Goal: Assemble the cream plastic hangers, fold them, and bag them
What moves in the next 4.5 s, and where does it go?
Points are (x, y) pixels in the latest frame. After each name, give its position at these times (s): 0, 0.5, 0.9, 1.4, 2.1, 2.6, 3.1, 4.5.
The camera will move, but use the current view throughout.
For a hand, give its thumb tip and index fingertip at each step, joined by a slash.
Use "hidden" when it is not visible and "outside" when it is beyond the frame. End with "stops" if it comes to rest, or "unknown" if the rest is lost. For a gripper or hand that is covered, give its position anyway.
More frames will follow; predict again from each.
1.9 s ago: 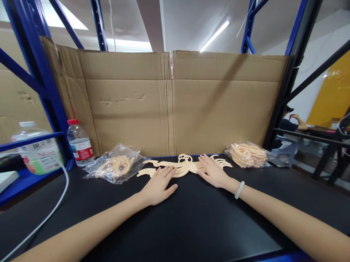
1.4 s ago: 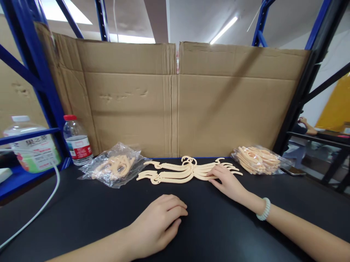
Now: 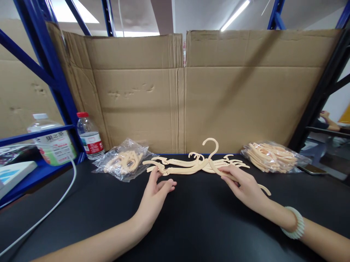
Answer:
cream plastic folding hanger: (208, 162) (200, 167) (199, 166) (197, 163) (200, 199) (202, 200) (202, 203) (200, 203)
left hand: (173, 177)/(164, 164) (181, 182)/(181, 178) (178, 177)/(177, 180) (177, 176)/(176, 180) (185, 182)/(181, 184) (192, 189)/(188, 187) (193, 189)/(190, 186) (189, 210)/(196, 191)
right hand: (224, 176)/(219, 172) (223, 181)/(212, 177) (231, 170)/(229, 170) (226, 174)/(220, 167) (221, 184)/(220, 173) (216, 206)/(201, 194) (221, 221)/(201, 198) (213, 206)/(204, 197)

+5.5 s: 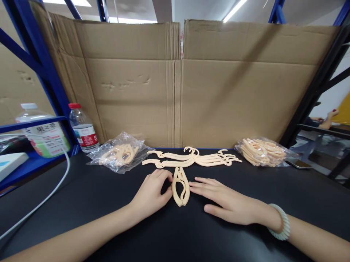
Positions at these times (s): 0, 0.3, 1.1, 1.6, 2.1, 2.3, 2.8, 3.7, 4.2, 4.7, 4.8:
cream plastic folding hanger: (193, 160) (193, 160) (195, 160) (200, 155) (204, 149) (195, 157) (192, 158) (192, 159) (191, 171) (196, 181) (196, 183)
left hand: (170, 186)/(173, 184) (170, 184)/(173, 184) (166, 178)/(170, 180) (165, 173)/(168, 175) (163, 168)/(165, 157) (167, 172)/(170, 156) (168, 169)/(170, 163) (169, 168)/(169, 164) (169, 168)/(168, 163) (178, 174)/(175, 166) (180, 176)/(178, 167)
right hand: (207, 210)/(190, 189) (207, 214)/(190, 189) (220, 167)/(216, 164) (221, 162)/(221, 162) (223, 162)/(220, 158) (220, 167)/(215, 164) (222, 165)/(215, 162) (222, 165)/(216, 158) (218, 169)/(215, 161) (216, 168)/(219, 165) (212, 176)/(212, 176)

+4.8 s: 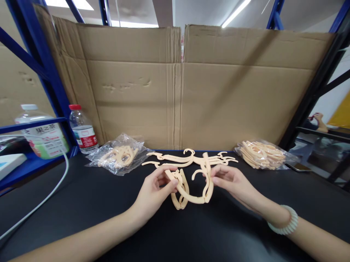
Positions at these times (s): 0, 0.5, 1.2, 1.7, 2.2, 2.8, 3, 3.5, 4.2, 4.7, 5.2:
cream plastic folding hanger: (196, 186) (195, 190) (194, 190) (195, 194) (197, 197) (201, 188) stops
cream plastic folding hanger: (192, 162) (192, 162) (192, 162) (192, 162) (192, 162) (192, 162) (192, 162) (192, 162) (193, 162) (195, 164) (199, 154)
left hand: (180, 179)/(177, 170) (184, 186)/(182, 170) (184, 182)/(183, 179) (188, 189)/(187, 185) (185, 185)/(181, 169) (179, 204)/(189, 188) (179, 207)/(190, 191) (178, 204)/(189, 191) (172, 186)/(178, 175) (173, 186)/(178, 175) (169, 179)/(172, 171)
right hand: (212, 179)/(212, 179) (207, 197)/(192, 188) (208, 199)/(194, 190) (207, 213)/(192, 199) (208, 213)/(192, 199) (207, 205)/(197, 185) (207, 209)/(196, 188) (207, 209)/(198, 188) (222, 169)/(214, 165) (219, 170)/(217, 170) (224, 163)/(222, 161)

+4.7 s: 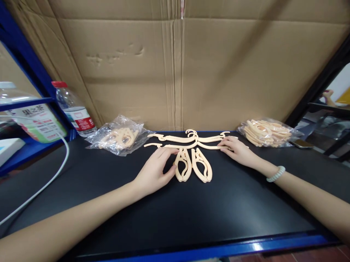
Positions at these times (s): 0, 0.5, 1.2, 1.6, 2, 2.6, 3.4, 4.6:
cream plastic folding hanger: (196, 144) (201, 134) (199, 136) (192, 138) (192, 138) (193, 142) (189, 134) (194, 147)
left hand: (175, 164)/(180, 154) (171, 158)/(174, 151) (169, 152)/(165, 137) (172, 157)/(177, 147) (173, 158)/(177, 148) (174, 160)/(180, 154) (171, 154)/(174, 149) (172, 149)/(167, 142)
right hand: (221, 148)/(219, 149) (226, 141)/(225, 140) (225, 144)/(219, 141) (222, 148)/(214, 144) (226, 144)/(224, 141) (226, 143)/(222, 134) (227, 141)/(224, 136) (226, 142)/(220, 140)

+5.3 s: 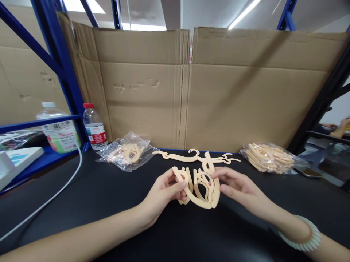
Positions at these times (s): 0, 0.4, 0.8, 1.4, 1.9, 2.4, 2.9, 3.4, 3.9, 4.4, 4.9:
cream plastic folding hanger: (185, 188) (185, 188) (185, 188) (185, 188) (185, 188) (180, 183) (178, 178) (176, 182) stops
cream plastic folding hanger: (202, 186) (202, 186) (202, 186) (202, 186) (202, 186) (198, 185) (195, 183) stops
cream plastic folding hanger: (200, 190) (199, 189) (200, 190) (203, 195) (218, 181) (218, 185) (215, 186) stops
cream plastic folding hanger: (196, 158) (196, 158) (196, 158) (196, 158) (196, 158) (196, 158) (196, 158) (196, 158) (200, 162) (211, 150) (209, 153)
left hand: (190, 181)/(186, 181) (193, 185)/(190, 184) (194, 185)/(193, 183) (196, 190)/(195, 184) (193, 207)/(199, 181) (194, 233)/(205, 201) (189, 207)/(196, 185) (179, 178)/(183, 171) (180, 179)/(183, 172) (174, 168)/(176, 168) (167, 163)/(166, 157)
right hand: (220, 186)/(212, 178) (217, 205)/(198, 181) (217, 224)/(198, 187) (219, 234)/(199, 194) (219, 178)/(211, 182) (215, 194)/(212, 185) (216, 180)/(214, 171) (223, 168)/(216, 161) (221, 165)/(219, 168) (230, 160)/(227, 158) (235, 161)/(227, 158)

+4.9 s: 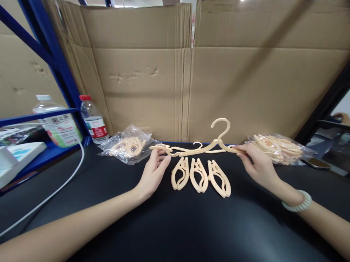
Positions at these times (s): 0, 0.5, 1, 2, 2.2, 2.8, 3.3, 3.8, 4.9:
cream plastic folding hanger: (215, 144) (204, 156) (203, 152) (201, 150) (200, 150) (205, 159) (205, 182) (203, 189) (203, 188)
left hand: (169, 155)/(168, 149) (173, 160)/(180, 153) (178, 167)/(184, 158) (178, 165)/(182, 160) (178, 165)/(182, 161) (179, 159)/(177, 162) (188, 167)/(180, 175) (194, 171)/(191, 169) (199, 180)/(198, 174)
right hand: (240, 152)/(232, 149) (232, 162)/(222, 157) (232, 162)/(221, 154) (236, 156)/(229, 153) (231, 159)/(230, 146) (239, 152)/(237, 143) (225, 169)/(227, 166) (221, 194)/(204, 176) (223, 218)/(203, 180)

